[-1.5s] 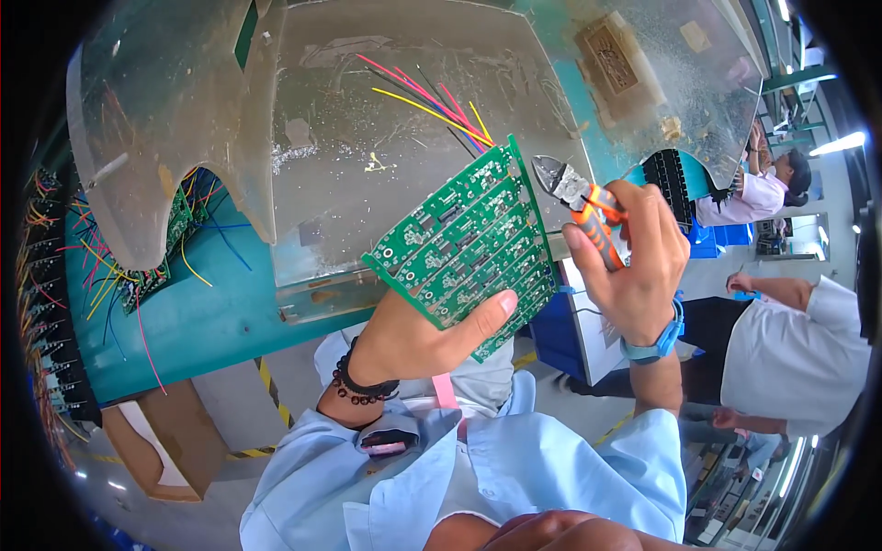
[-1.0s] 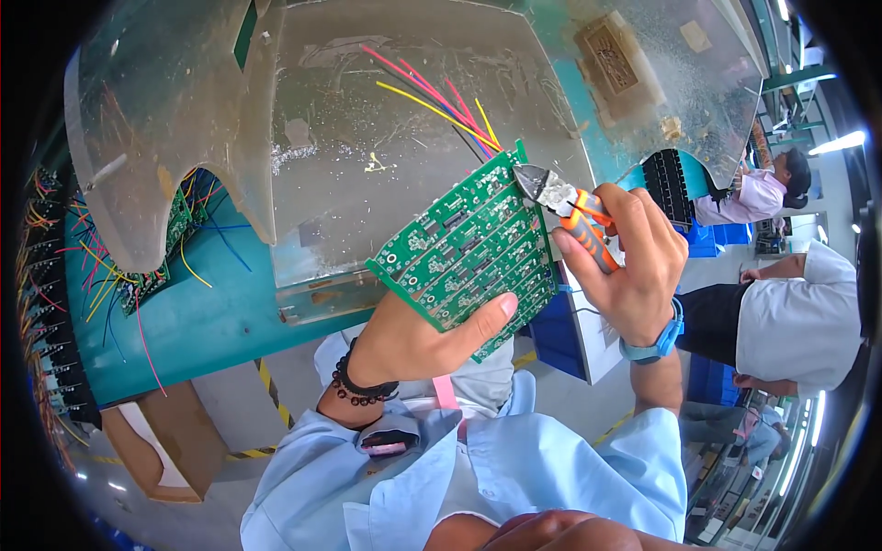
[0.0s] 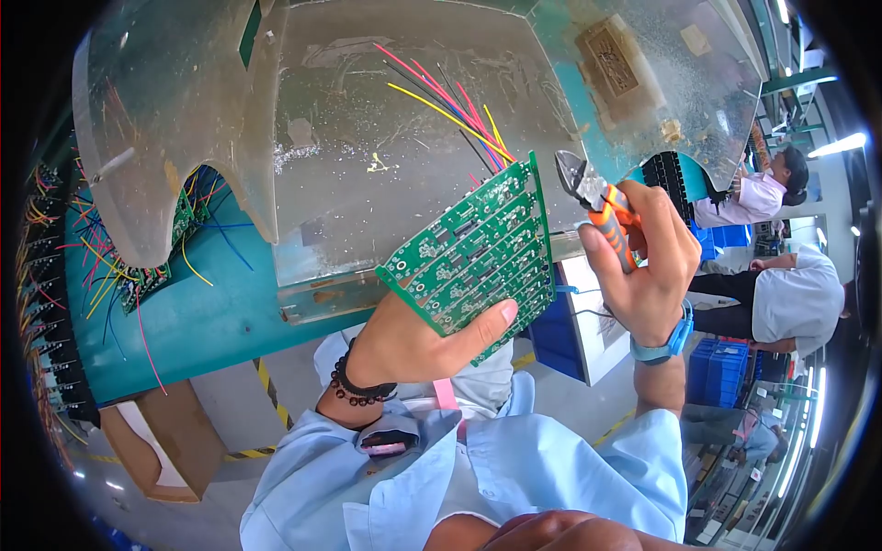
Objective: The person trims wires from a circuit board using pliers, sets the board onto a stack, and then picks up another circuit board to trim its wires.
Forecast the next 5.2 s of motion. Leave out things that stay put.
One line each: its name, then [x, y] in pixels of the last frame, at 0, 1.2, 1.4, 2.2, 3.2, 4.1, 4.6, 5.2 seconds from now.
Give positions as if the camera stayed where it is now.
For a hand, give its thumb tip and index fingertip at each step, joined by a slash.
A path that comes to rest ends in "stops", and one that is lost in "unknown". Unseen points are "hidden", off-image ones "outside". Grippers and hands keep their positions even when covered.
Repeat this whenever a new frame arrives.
green circuit board with wires: [475, 258] [393, 225] [397, 228] [395, 222] [399, 232] [399, 230] [401, 242] [404, 236]
orange-handled cutting pliers: [598, 198] [574, 250] [575, 247] [563, 232] [567, 212] [547, 223] [540, 227] [530, 219]
left hand: [511, 311]/[518, 276] [446, 261]/[420, 186] [448, 262]/[420, 187] [446, 253]/[435, 190] [465, 256]/[472, 216] [463, 259]/[465, 210] [487, 284]/[479, 212] [474, 265]/[485, 218]
right hand: [576, 233]/[613, 192] [567, 273]/[602, 220] [568, 272]/[604, 222] [563, 252]/[596, 209] [556, 244]/[576, 204] [541, 252]/[576, 205] [530, 254]/[565, 208] [522, 245]/[560, 197]

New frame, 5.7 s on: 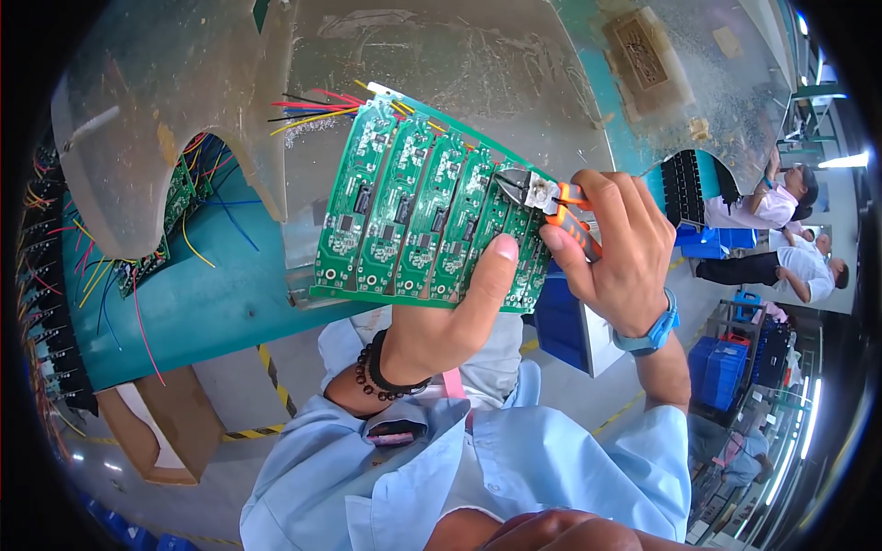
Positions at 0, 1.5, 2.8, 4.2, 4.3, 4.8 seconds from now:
green circuit board with wires: [433, 211] [453, 206] [480, 201] [486, 204] [485, 204] [471, 212]
orange-handled cutting pliers: [554, 201] [535, 181] [548, 174] [548, 168] [573, 147] [609, 166]
left hand: [505, 247]/[518, 196] [519, 252]/[524, 206] [535, 253]/[537, 208] [528, 249]/[532, 200] [527, 246]/[529, 201] [523, 271]/[528, 234]
right hand: [539, 230]/[579, 186] [535, 220]/[562, 189] [550, 206]/[573, 186] [526, 191]/[569, 178] [547, 179]/[584, 170] [603, 185]/[612, 177]

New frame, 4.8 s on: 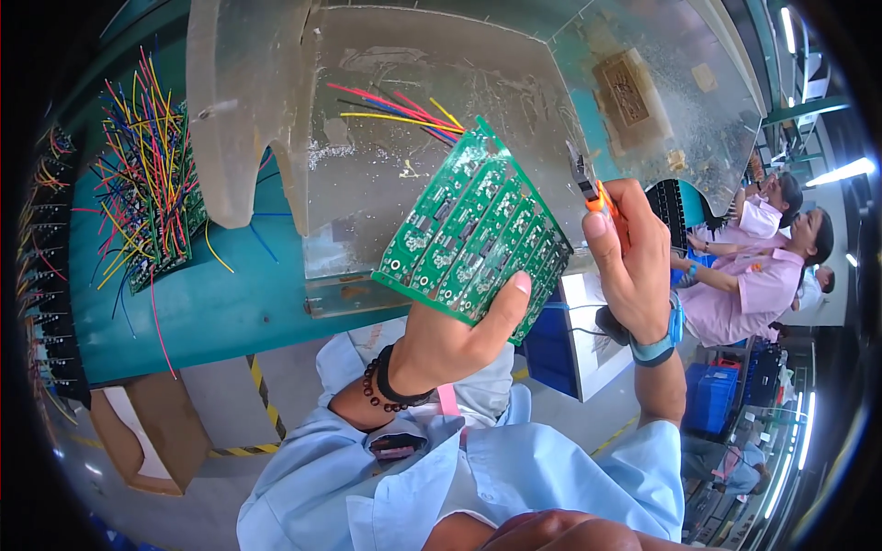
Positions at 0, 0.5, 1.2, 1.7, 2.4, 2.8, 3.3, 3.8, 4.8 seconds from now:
green circuit board with wires: [477, 234] [516, 314] [538, 315] [544, 320] [526, 320] [525, 314] [519, 305] stops
orange-handled cutting pliers: [595, 196] [696, 263] [656, 241] [656, 243] [612, 269] [597, 259] [601, 251] [589, 249] [597, 239]
left hand: [521, 286]/[525, 254] [508, 354]/[542, 307] [471, 251]/[537, 254] [493, 227]/[582, 273] [466, 228]/[571, 266] [479, 227]/[569, 262] [478, 218]/[566, 256] stops
right hand: [589, 211]/[598, 206] [642, 262]/[662, 235] [616, 266]/[613, 251] [615, 264]/[614, 247] [601, 292]/[633, 246] [592, 283]/[620, 238] [592, 275]/[616, 242] [589, 269]/[616, 228] [589, 269]/[612, 239]

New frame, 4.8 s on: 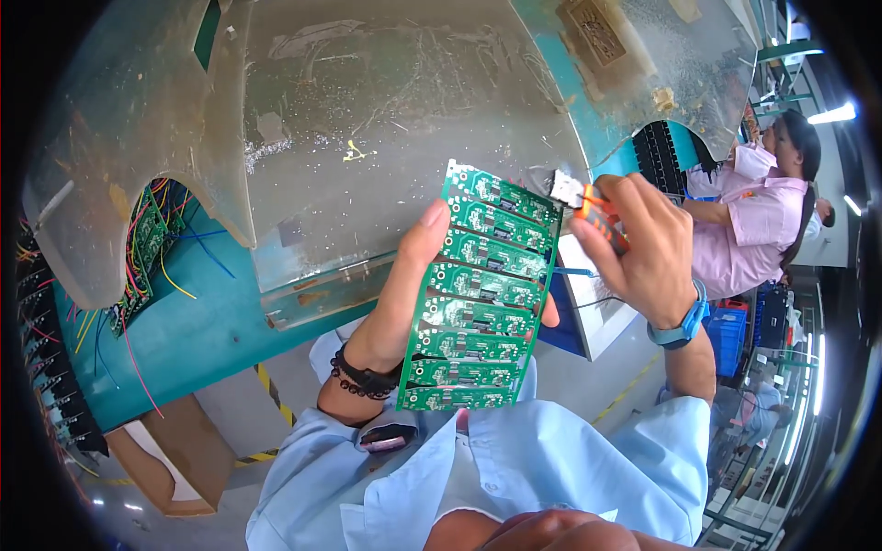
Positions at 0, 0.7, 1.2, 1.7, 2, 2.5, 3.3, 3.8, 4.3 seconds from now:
green circuit board with wires: [484, 287] [475, 281] [475, 287] [470, 285] [475, 286] [478, 285] [465, 284] stops
orange-handled cutting pliers: [579, 197] [583, 238] [563, 234] [567, 222] [553, 227] [558, 224] [556, 253] [554, 248] [550, 247]
left hand: [430, 193]/[540, 220] [403, 189]/[532, 210] [406, 194]/[531, 214] [411, 187]/[532, 214] [420, 190]/[536, 218] [417, 187]/[535, 214] [391, 187]/[520, 205] [399, 184]/[521, 211] [401, 182]/[524, 209]
right hand: [573, 232]/[596, 196] [580, 261]/[610, 210] [562, 261]/[591, 204] [563, 255]/[593, 207] [555, 253]/[584, 201] [560, 258]/[585, 213] [556, 282]/[586, 226] [553, 273]/[584, 219] [548, 277]/[575, 224]

